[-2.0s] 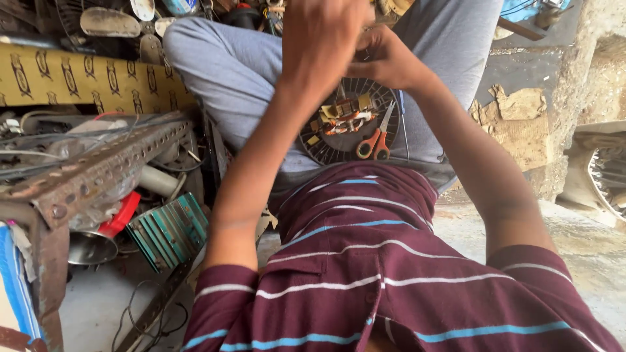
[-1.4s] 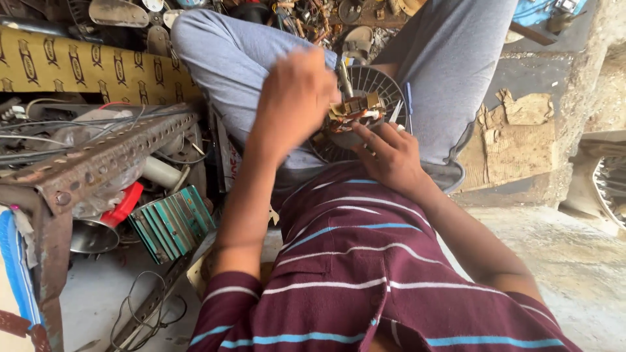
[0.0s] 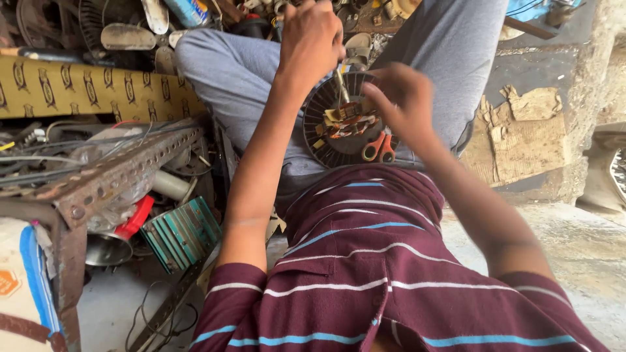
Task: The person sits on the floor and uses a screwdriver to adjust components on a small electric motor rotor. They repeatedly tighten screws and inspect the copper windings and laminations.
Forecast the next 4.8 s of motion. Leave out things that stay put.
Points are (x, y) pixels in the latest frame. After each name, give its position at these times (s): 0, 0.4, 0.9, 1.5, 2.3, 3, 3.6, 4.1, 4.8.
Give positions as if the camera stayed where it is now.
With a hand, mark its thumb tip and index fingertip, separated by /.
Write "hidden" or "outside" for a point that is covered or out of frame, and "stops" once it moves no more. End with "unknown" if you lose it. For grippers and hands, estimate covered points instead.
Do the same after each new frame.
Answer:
left hand: (345, 46)/(336, 42) (365, 158)/(359, 158) (331, 67)/(322, 65) (362, 162)/(358, 161) (375, 33)/(368, 33) (342, 78)/(333, 74) (366, 156)/(362, 155) (338, 71)/(327, 65) (349, 59)/(335, 49)
right hand: (364, 86)/(368, 80) (370, 93)/(365, 87) (357, 154)/(350, 129) (369, 94)/(365, 93) (356, 78)/(353, 69) (360, 150)/(353, 128) (370, 96)/(362, 92) (363, 140)/(357, 123) (351, 122)/(344, 119)

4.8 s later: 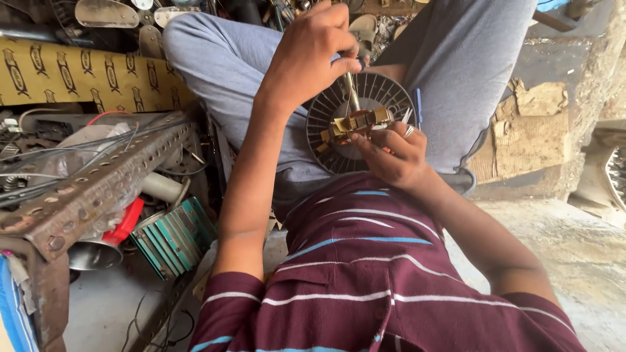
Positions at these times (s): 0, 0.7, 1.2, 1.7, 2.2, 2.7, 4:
motor stator with copper windings: (361, 124) (360, 129) (364, 126) (363, 126) (377, 123) (367, 133) (364, 128)
left hand: (362, 65)/(347, 53) (377, 61)/(360, 61) (358, 177)/(346, 174) (366, 50)/(351, 45) (368, 160)/(365, 141) (352, 108)/(342, 105) (353, 102)/(342, 100)
right hand: (361, 137)/(354, 135) (358, 86)/(364, 78) (374, 158)/(366, 144) (373, 156)/(373, 141) (379, 106)/(374, 101) (363, 169)/(361, 144) (368, 162)/(365, 134)

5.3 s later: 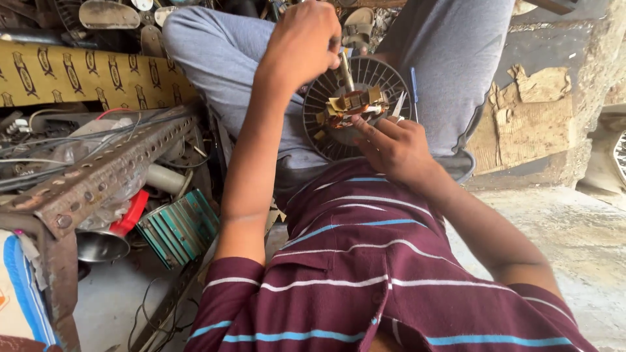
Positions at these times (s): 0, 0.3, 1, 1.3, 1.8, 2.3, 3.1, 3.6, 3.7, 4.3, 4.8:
motor stator with copper windings: (356, 107) (353, 111) (356, 107) (355, 113) (355, 113) (357, 110) (369, 114) (366, 112) (359, 109) (362, 114) (359, 106)
right hand: (361, 141)/(358, 119) (362, 68)/(366, 44) (363, 138)/(357, 117) (367, 97)/(374, 83) (383, 96)/(380, 84) (365, 140)/(357, 120) (366, 69)/(360, 62) (368, 139)/(363, 119) (365, 140)/(361, 120) (360, 70)/(353, 64) (369, 137)/(359, 119)

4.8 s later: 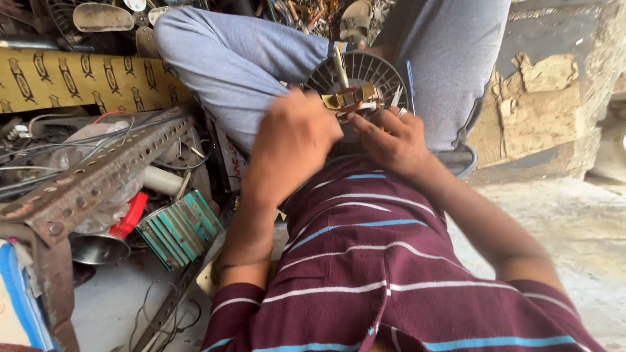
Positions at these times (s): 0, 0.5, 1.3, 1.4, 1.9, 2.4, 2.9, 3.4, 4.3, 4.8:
motor stator with copper windings: (352, 101) (348, 117) (338, 119) (339, 120) (337, 118) (342, 116) (342, 116) (342, 116) (352, 112) (357, 119)
thin copper wire: hidden hidden (338, 77) (336, 76) (335, 68) (313, 99) (289, 132) hidden hidden hidden
left hand: (338, 130)/(324, 134) (341, 51)/(328, 54) (342, 57)/(328, 57) (340, 57)/(327, 56) (336, 48)/(324, 49) (350, 88)/(343, 87) (345, 175)/(342, 176) (334, 50)/(325, 47) (331, 83)/(322, 87) (371, 54)/(364, 52)
right hand: (363, 132)/(351, 115) (349, 136)/(342, 120) (350, 131)/(358, 102) (351, 129)/(356, 112) (341, 135)/(349, 117) (370, 90)/(351, 111) (379, 111)/(377, 105) (357, 139)/(359, 128) (358, 145)/(352, 127) (357, 69)/(351, 51)

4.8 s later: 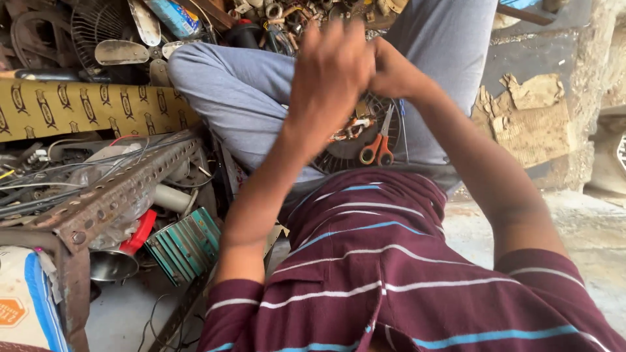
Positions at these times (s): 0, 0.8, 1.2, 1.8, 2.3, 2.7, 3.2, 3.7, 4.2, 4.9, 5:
thin copper wire: hidden hidden (307, 119) hidden hidden hidden (294, 137) hidden hidden hidden hidden
left hand: (361, 65)/(355, 64) (343, 38)/(333, 33) (358, 162)/(351, 161) (351, 22)/(344, 19) (344, 167)/(332, 163) unknown
right hand: (349, 81)/(344, 65) (357, 115)/(369, 109) (359, 100)/(355, 93) (360, 98)/(367, 87) (366, 122)/(361, 117) (356, 97)/(361, 88) (374, 118)/(369, 114) (352, 80)/(365, 91) (391, 92)/(372, 83) (334, 91)/(333, 96) (348, 84)/(348, 83)

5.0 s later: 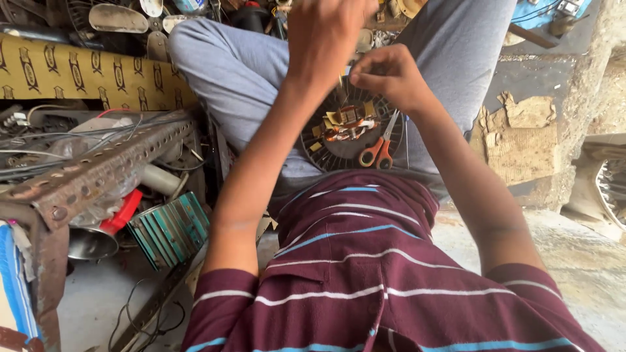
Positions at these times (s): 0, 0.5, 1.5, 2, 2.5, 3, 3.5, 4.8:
motor stator with copper windings: (348, 121) (352, 115) (353, 114) (350, 120) (355, 113) (353, 121) (357, 111) (353, 120)
left hand: (370, 25)/(361, 26) (339, 172)/(329, 171) (349, 152)/(340, 151) (377, 34)/(369, 34) (339, 141)/(330, 141) (379, 38)/(370, 32) (340, 143)/(330, 146) (370, 31)/(364, 29)
right hand: (353, 82)/(353, 80) (372, 135)/(365, 124) (366, 132)/(360, 118) (362, 77)/(366, 71) (362, 146)/(355, 131) (358, 74)/(358, 62) (364, 144)/(358, 127) (372, 100)/(384, 92)

